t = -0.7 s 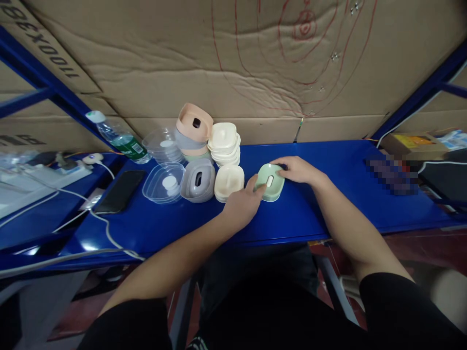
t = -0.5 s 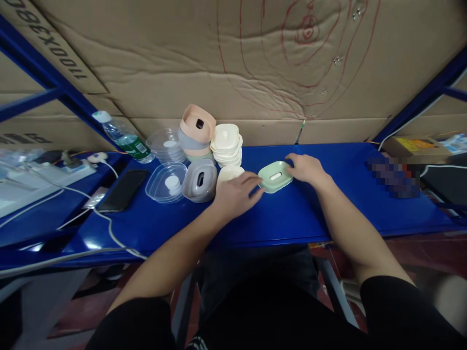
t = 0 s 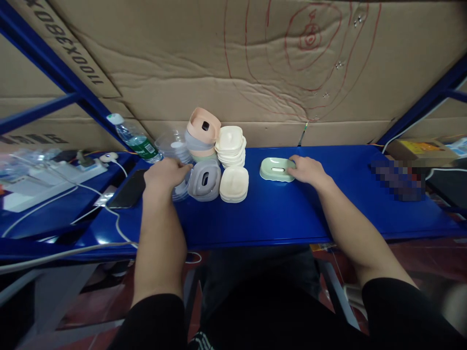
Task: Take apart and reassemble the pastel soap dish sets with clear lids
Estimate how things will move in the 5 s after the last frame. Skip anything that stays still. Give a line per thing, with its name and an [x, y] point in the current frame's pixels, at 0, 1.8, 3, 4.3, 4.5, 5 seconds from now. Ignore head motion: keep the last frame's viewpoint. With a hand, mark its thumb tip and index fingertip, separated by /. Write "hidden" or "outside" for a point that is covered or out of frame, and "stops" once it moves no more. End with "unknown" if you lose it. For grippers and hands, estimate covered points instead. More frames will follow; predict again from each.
green soap dish: [277, 170] [275, 171] [275, 174] [267, 172] [270, 170] [321, 155]
clear plastic lid: hidden hidden [275, 170] [268, 169] [270, 167] [320, 151]
right hand: [289, 169]/[290, 163] [283, 169]/[287, 162] [283, 187]/[275, 156] [270, 185]/[266, 159] [273, 181]/[272, 155] [315, 154]/[327, 142]

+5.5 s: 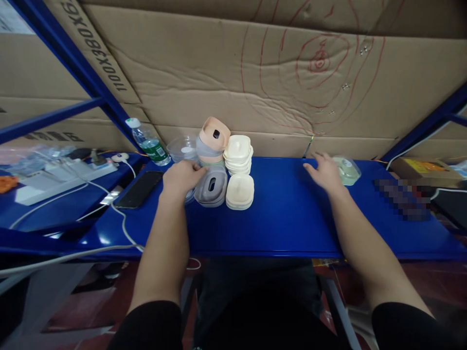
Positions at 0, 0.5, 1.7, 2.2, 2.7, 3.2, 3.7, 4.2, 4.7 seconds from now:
cream soap dish base: [240, 190] [240, 189] [280, 182] [281, 190] [271, 198] [271, 203] [270, 208] hidden hidden
gray slotted soap tray: [212, 185] [212, 185] [212, 185] [224, 187] [228, 180] [260, 206] [280, 191] [275, 197] [272, 194]
left hand: [207, 169]/[199, 177] [235, 183]/[225, 188] [208, 176]/[199, 177] [226, 173]/[218, 175] [231, 186]/[227, 190] unknown
right hand: [303, 166]/[308, 156] [256, 200]/[248, 197] [283, 190]/[282, 190] [276, 198]/[284, 197] [272, 211]/[278, 210] [266, 216]/[253, 183] [280, 211]/[271, 174] [277, 216]/[270, 183] [270, 212]/[268, 178]

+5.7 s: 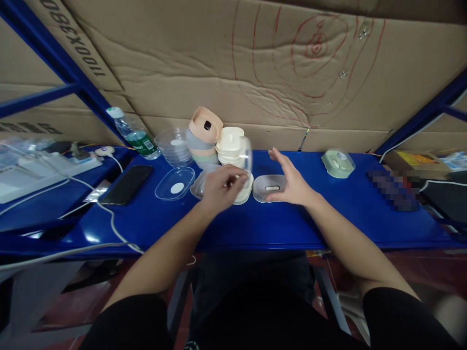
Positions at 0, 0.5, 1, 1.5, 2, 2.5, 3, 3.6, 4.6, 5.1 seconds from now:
gray slotted soap tray: [269, 188] [269, 188] [271, 189] [270, 187] [272, 185] [278, 171] [285, 170] [317, 167] [340, 162] [340, 162]
clear plastic lid: [239, 163] [273, 178] [270, 185] [270, 183] [272, 181] [278, 168] [285, 166] [316, 163] [341, 158] [341, 158]
left hand: [244, 175]/[243, 178] [262, 195]/[254, 167] [260, 199]/[260, 178] [258, 195]/[262, 178] [258, 193]/[261, 179] [262, 200]/[263, 184] [261, 200]/[263, 188] [261, 200]/[262, 187] stops
right hand: [263, 204]/[270, 147] [282, 196]/[270, 160] [280, 203]/[264, 172] [280, 204]/[264, 172] [280, 202]/[267, 170] [276, 185]/[278, 157] [287, 181]/[281, 160] [301, 166]/[305, 147] [306, 161]/[305, 156] [307, 161]/[306, 157]

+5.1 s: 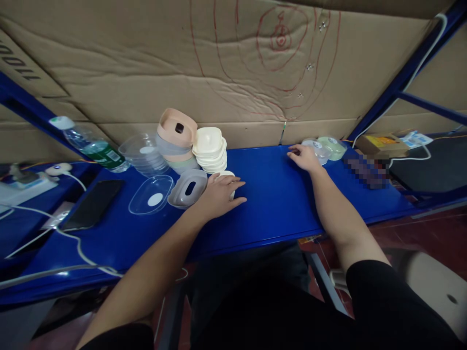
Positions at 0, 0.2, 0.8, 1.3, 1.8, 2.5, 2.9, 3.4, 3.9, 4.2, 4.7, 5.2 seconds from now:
cream soap dish base: [224, 178] [224, 178] [224, 178] [224, 178] [224, 178] [232, 183] [241, 191] [244, 199] [244, 199] [244, 199] hidden hidden
gray slotted soap tray: [188, 189] [188, 189] [188, 189] [188, 189] [188, 189] [188, 189] [188, 189] [212, 174] [246, 170] [248, 184] [244, 191] [242, 187]
clear plastic lid: [151, 194] [151, 194] [151, 194] [151, 194] [151, 194] [151, 194] [151, 194] [151, 194] [151, 194] [151, 194] [151, 194] [137, 200]
left hand: [245, 198]/[245, 184] [246, 198]/[245, 185] [245, 199]/[245, 186] [245, 200]/[245, 186] [241, 192]/[239, 180] [239, 198]/[235, 197] [234, 187]/[228, 184] [221, 183]/[214, 189] [246, 189]/[241, 183] [241, 199]/[232, 164] [236, 206]/[236, 179] [198, 180]/[187, 180]
right hand: [288, 154]/[287, 150] [291, 152]/[290, 149] [293, 150]/[295, 146] [292, 150]/[295, 144] [285, 154]/[289, 146] [253, 181]/[242, 172] [250, 188]/[244, 182] [248, 192]/[242, 173] [253, 195]/[251, 147] [257, 201]/[244, 166] [251, 208]/[236, 179] [248, 204]/[237, 176]

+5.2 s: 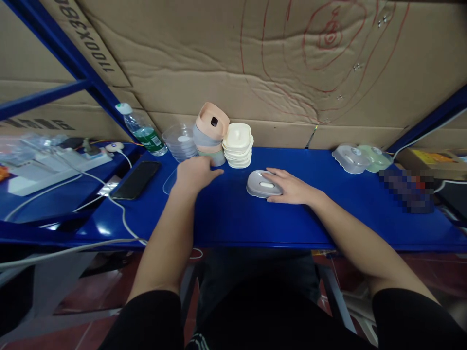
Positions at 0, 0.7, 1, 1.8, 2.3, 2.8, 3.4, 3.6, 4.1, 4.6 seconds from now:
gray slotted soap tray: [263, 185] [267, 185] [267, 185] [265, 183] [267, 185] [266, 183] [267, 181] [268, 181] [297, 164] [321, 157]
clear plastic lid: [171, 182] [259, 171] [269, 169] [265, 180] [266, 180] [266, 179] [267, 177] [268, 178] [297, 160] [321, 153]
left hand: [223, 172]/[213, 170] [252, 180]/[246, 179] [263, 181]/[257, 180] [253, 191]/[252, 184] [254, 191]/[250, 187] [255, 190]/[250, 186] [254, 187]/[249, 187] [252, 188]/[249, 187] [253, 191]/[249, 180] [250, 175]/[247, 168]
right hand: [267, 203]/[260, 174] [266, 208]/[269, 153] [267, 196]/[276, 147] [270, 202]/[261, 169] [271, 201]/[262, 169] [270, 201]/[262, 168] [274, 200]/[268, 163] [273, 196]/[265, 165] [297, 174]/[296, 156] [303, 167]/[307, 153]

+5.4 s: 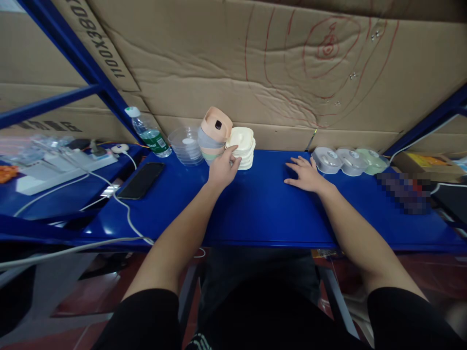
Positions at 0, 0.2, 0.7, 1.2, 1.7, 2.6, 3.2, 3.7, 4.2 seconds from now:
cream soap dish base: [241, 139] [241, 139] [242, 139] [244, 138] [274, 170] [269, 190] [270, 192] [270, 192] hidden
pink slotted soap tray: [217, 124] [217, 124] [217, 124] [217, 124] [217, 124] [219, 122] [278, 160] [270, 177] [270, 186]
left hand: [238, 159]/[236, 147] [230, 150]/[226, 138] [241, 155]/[242, 146] [242, 155]/[244, 152] [260, 171]/[259, 167] [222, 143]/[219, 140] [255, 168]/[252, 167] [255, 168]/[258, 168] [257, 177]/[254, 184]
right hand: [285, 181]/[285, 164] [285, 181]/[285, 165] [284, 180]/[283, 167] [283, 180]/[282, 167] [287, 165]/[286, 164] [276, 185]/[275, 179] [287, 165]/[298, 141] [278, 174]/[292, 189] [276, 184]/[294, 198]

